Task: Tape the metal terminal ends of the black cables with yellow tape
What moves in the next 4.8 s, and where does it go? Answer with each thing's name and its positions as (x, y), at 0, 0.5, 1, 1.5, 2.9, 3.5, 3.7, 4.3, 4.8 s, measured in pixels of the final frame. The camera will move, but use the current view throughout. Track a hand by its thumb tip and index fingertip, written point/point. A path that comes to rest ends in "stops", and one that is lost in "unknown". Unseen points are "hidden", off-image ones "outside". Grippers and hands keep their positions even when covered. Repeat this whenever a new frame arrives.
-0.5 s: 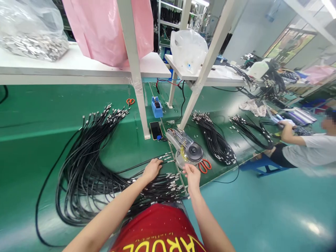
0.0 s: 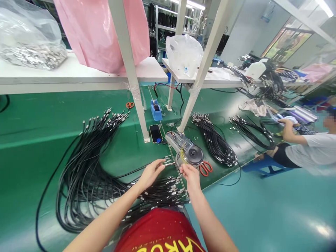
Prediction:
black cable with metal terminals: (166, 165) (163, 171) (161, 174) (158, 175) (161, 180) (159, 182) (159, 182) (160, 185) (163, 185)
piece of yellow tape: (182, 163) (168, 176) (163, 175) (161, 174) hidden (161, 181) (161, 182) hidden hidden
left hand: (164, 166)/(166, 162) (163, 173)/(163, 172) (161, 174)/(161, 176) (158, 175)/(158, 175) (156, 185)/(163, 181) (157, 182)/(158, 187) (157, 183)/(158, 185) (160, 185)/(160, 191) (159, 186)/(158, 187)
right hand: (182, 164)/(180, 166) (169, 176)/(166, 178) (163, 175)/(160, 180) (162, 176)/(160, 181) (165, 176)/(163, 182) (165, 179)/(164, 185) (164, 179)/(163, 185) (163, 183)/(161, 189) (178, 181)/(177, 187)

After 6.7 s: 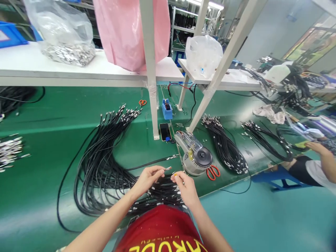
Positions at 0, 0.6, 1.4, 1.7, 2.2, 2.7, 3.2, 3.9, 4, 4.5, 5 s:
black cable with metal terminals: (165, 169) (164, 173) (162, 175) (162, 175) (166, 178) (163, 178) (164, 183) hidden hidden hidden hidden
black cable with metal terminals: hidden hidden hidden hidden hidden hidden hidden (160, 160) (165, 160) (169, 164) (165, 169)
piece of yellow tape: (175, 174) (165, 174) (164, 175) (164, 175) (165, 176) (166, 178) hidden hidden hidden hidden hidden
piece of yellow tape: hidden hidden hidden hidden hidden hidden hidden hidden hidden (188, 156) (171, 174)
left hand: (164, 170)/(166, 172) (161, 174)/(165, 175) (161, 175)/(162, 178) (160, 175)/(162, 178) (165, 179)/(167, 179) (160, 179)/(162, 182) (166, 184)/(165, 189) (158, 170)/(160, 169) (163, 164)/(165, 164) (166, 162)/(169, 161) (164, 171)/(168, 168)
right hand: (175, 176)/(171, 179) (165, 175)/(163, 181) (166, 175)/(163, 178) (169, 173)/(166, 177) (169, 176)/(168, 181) (169, 176)/(169, 180) (167, 181)/(167, 187) (185, 181)/(186, 180) (187, 175)/(186, 174) (189, 157)/(187, 158) (172, 176)/(169, 177)

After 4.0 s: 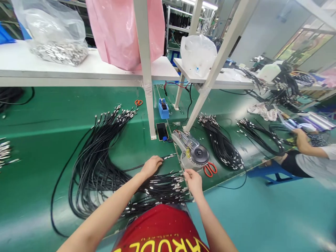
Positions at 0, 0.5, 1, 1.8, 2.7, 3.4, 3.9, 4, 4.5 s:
black cable with metal terminals: (163, 160) (167, 163) (163, 168) (161, 173) (160, 175) (164, 177) (161, 178) stops
piece of yellow tape: hidden (186, 155) (169, 172) (164, 174) (162, 174) (163, 176) (163, 177) (163, 177) hidden
left hand: (161, 163)/(163, 163) (164, 161)/(167, 160) (162, 169)/(166, 167) (161, 174)/(162, 174) (159, 177)/(160, 178) (160, 180)/(166, 182) (161, 177)/(160, 186) (161, 178)/(161, 186) (158, 179)/(159, 184)
right hand: (185, 173)/(185, 172) (187, 156)/(185, 156) (170, 174)/(167, 175) (163, 175)/(162, 182) (166, 170)/(163, 175) (166, 173)/(166, 180) stops

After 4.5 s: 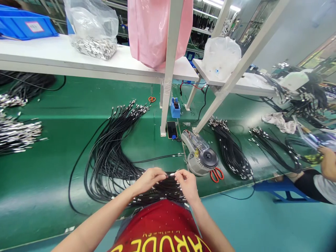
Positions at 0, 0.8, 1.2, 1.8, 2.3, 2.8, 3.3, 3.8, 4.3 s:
black cable with metal terminals: (169, 175) (176, 176) hidden hidden hidden hidden hidden hidden hidden
black cable with metal terminals: (158, 158) (158, 158) (158, 158) (175, 160) (174, 165) (173, 167) (173, 167) (170, 170) (170, 171)
piece of yellow tape: hidden hidden hidden (195, 155) (188, 166) (175, 170) (174, 169) (172, 171) (173, 171)
right hand: (176, 172)/(175, 178) (179, 174)/(177, 179) (187, 184)/(186, 189) (195, 156)/(193, 156) (187, 168)/(184, 170) (175, 171)/(172, 176) (175, 169)/(174, 178) (175, 171)/(172, 174) (178, 170)/(175, 175)

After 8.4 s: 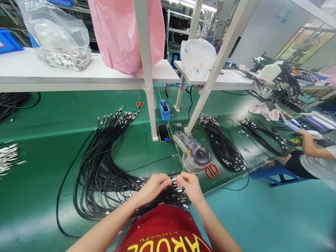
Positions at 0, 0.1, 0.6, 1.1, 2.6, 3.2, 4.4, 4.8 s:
black cable with metal terminals: (152, 162) (152, 162) (152, 162) (152, 162) (172, 158) (166, 163) (156, 176) (169, 178)
piece of yellow tape: hidden hidden hidden hidden (188, 152) hidden (183, 164) (180, 166)
left hand: (172, 180)/(171, 189) (171, 180)/(169, 190) (173, 181)/(171, 190) (166, 182)/(166, 188) (173, 159)/(174, 160) (165, 165)/(166, 168) (146, 179)/(149, 178) (168, 177)/(168, 185)
right hand: (177, 175)/(175, 182) (176, 176)/(174, 183) (176, 178)/(174, 185) (177, 177)/(175, 183) (187, 151)/(184, 152) (205, 157)/(203, 151) (175, 169)/(177, 170) (174, 173)/(176, 173)

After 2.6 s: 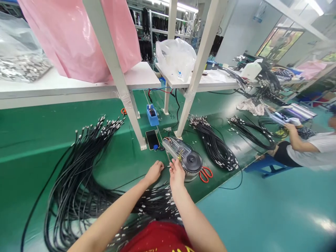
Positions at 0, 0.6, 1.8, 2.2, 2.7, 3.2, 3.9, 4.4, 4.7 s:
black cable with metal terminals: (162, 167) (152, 178) (141, 196) (154, 197) (144, 188) (142, 190) (145, 191) stops
piece of yellow tape: (178, 159) hidden (170, 177) (168, 180) (157, 194) (150, 189) stops
left hand: (164, 167)/(165, 169) (151, 180)/(154, 182) (131, 198)/(136, 196) (155, 195)/(156, 203) (146, 192)/(150, 186) (147, 192)/(146, 196) (145, 193)/(150, 189) stops
right hand: (177, 158)/(174, 159) (195, 163)/(193, 156) (162, 184)/(165, 184) (161, 189)/(163, 189) (163, 194)/(155, 199) (151, 191)/(149, 188) (149, 193)/(150, 195) (149, 191)/(148, 194) (149, 190)/(148, 194)

